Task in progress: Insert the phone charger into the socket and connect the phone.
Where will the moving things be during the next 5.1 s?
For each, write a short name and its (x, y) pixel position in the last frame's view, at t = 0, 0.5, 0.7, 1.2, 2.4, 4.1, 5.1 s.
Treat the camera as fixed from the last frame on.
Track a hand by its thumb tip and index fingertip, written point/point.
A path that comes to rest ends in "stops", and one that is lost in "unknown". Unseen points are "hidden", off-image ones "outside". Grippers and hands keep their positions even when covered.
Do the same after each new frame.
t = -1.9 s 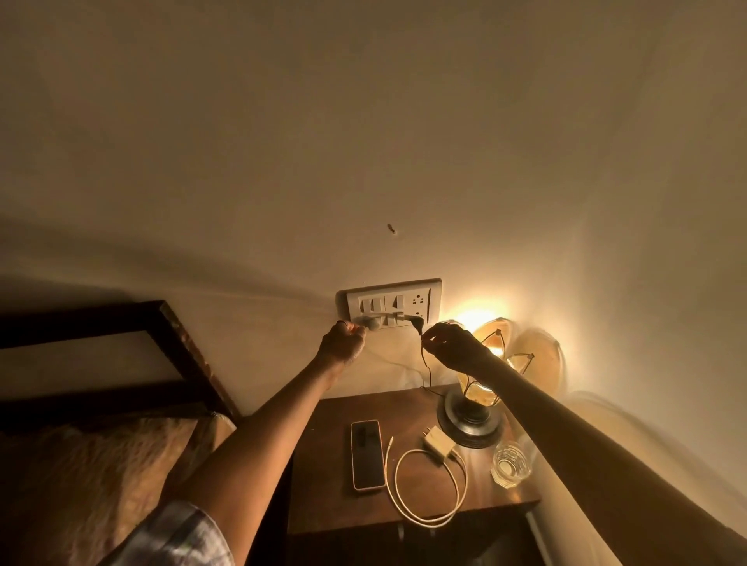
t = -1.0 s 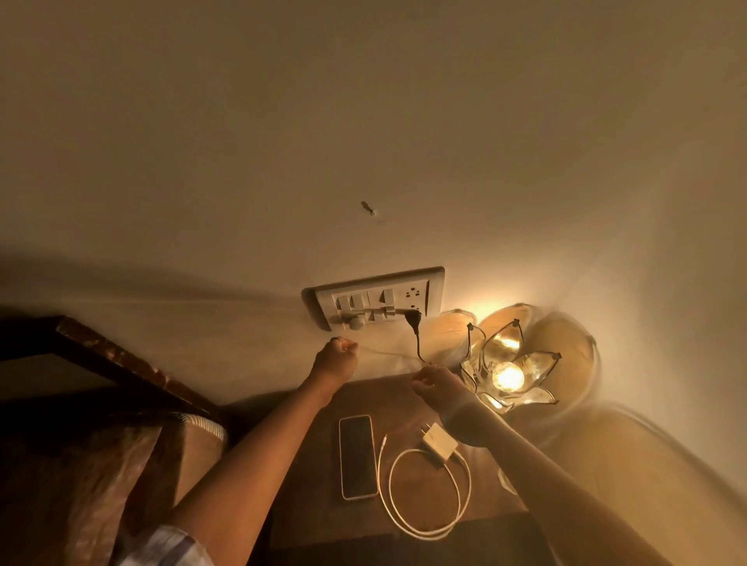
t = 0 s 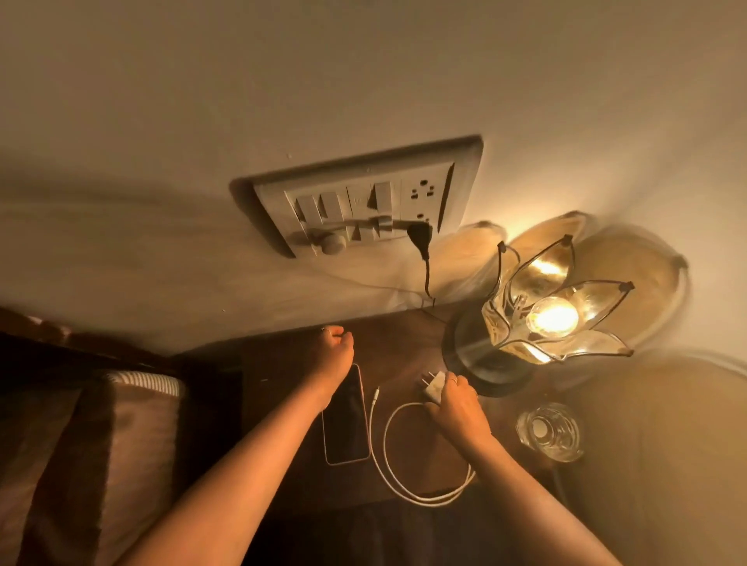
white charger adapter: (438, 389) (438, 388) (426, 380) (425, 252) (433, 233) (440, 217) (440, 217)
white charging cable: (423, 501) (423, 501) (419, 500) (459, 415) (452, 399) (397, 375) (397, 375)
left hand: (346, 333)/(342, 331) (328, 355)/(329, 349) (315, 352)/(315, 346) (293, 301)/(296, 298) (279, 299)/(285, 302) (258, 336)/(268, 343) (313, 417)/(310, 415)
right hand: (426, 404)/(443, 381) (441, 397)/(449, 376) (416, 398)/(434, 367) (396, 264)/(433, 232) (400, 243)/(442, 218) (358, 229)/(356, 213) (357, 430)/(350, 417)

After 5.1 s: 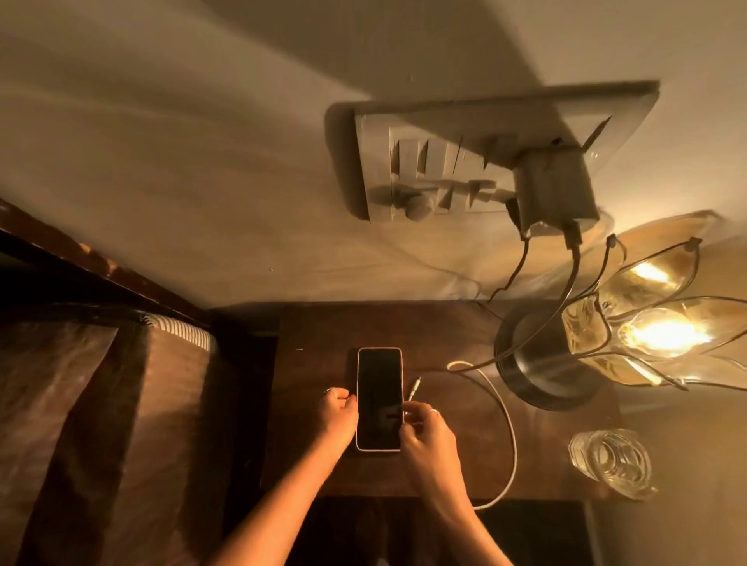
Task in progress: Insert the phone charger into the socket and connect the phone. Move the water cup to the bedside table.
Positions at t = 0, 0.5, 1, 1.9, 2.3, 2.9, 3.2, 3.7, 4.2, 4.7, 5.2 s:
white charging cable: (514, 441) (509, 439) (509, 434) (480, 441) (483, 448) (486, 447) (493, 465) (497, 466) (506, 460) (495, 423) (495, 423)
smartphone in pink case: (379, 398) (379, 396) (374, 400) (365, 387) (377, 393) (386, 396) (397, 393) (393, 403) (393, 400) stops
left hand: (349, 398)/(345, 396) (367, 400)/(353, 398) (354, 395)/(357, 402) (339, 386)/(346, 384) (351, 391)/(357, 390) (359, 388)/(371, 403) (375, 388)/(375, 392) (373, 396)/(375, 412) (368, 395)/(367, 412) (337, 349)/(339, 368) (337, 337)/(335, 358)
right hand: (404, 422)/(395, 406) (411, 402)/(410, 396) (408, 380)/(412, 396) (381, 443)/(372, 454) (389, 443)/(380, 451) (395, 446)/(387, 460) (401, 457)/(395, 465) (397, 466)/(392, 471) (391, 455)/(398, 461) (454, 219)/(465, 181) (437, 192)/(424, 172)

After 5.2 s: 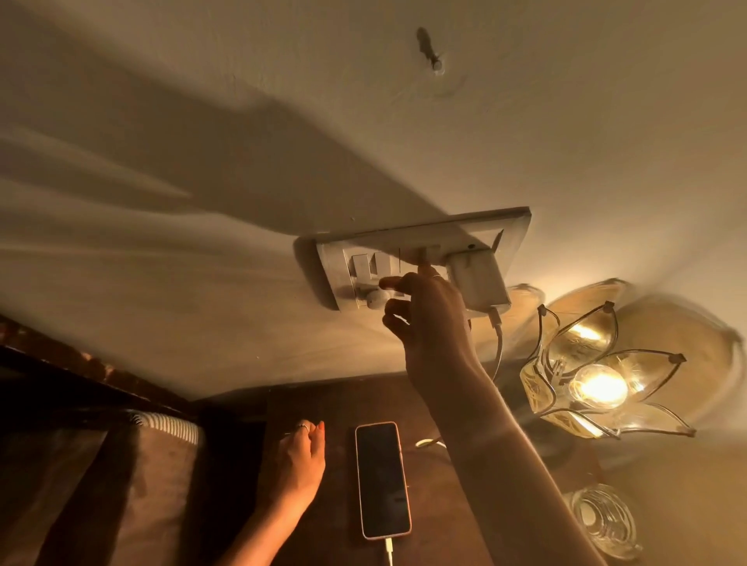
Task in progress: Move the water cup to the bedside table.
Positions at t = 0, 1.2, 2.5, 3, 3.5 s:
clear drinking glass: (602, 520) (602, 520) (322, 490) (283, 434) (282, 425)
left hand: (319, 418)/(319, 440) (479, 503)/(477, 507) (258, 489)/(266, 498) (243, 466)/(249, 454) (235, 463)/(242, 448)
right hand: (385, 293)/(374, 278) (580, 546)/(603, 474) (324, 520)/(302, 455) (282, 459)/(271, 407) (277, 452)/(270, 393)

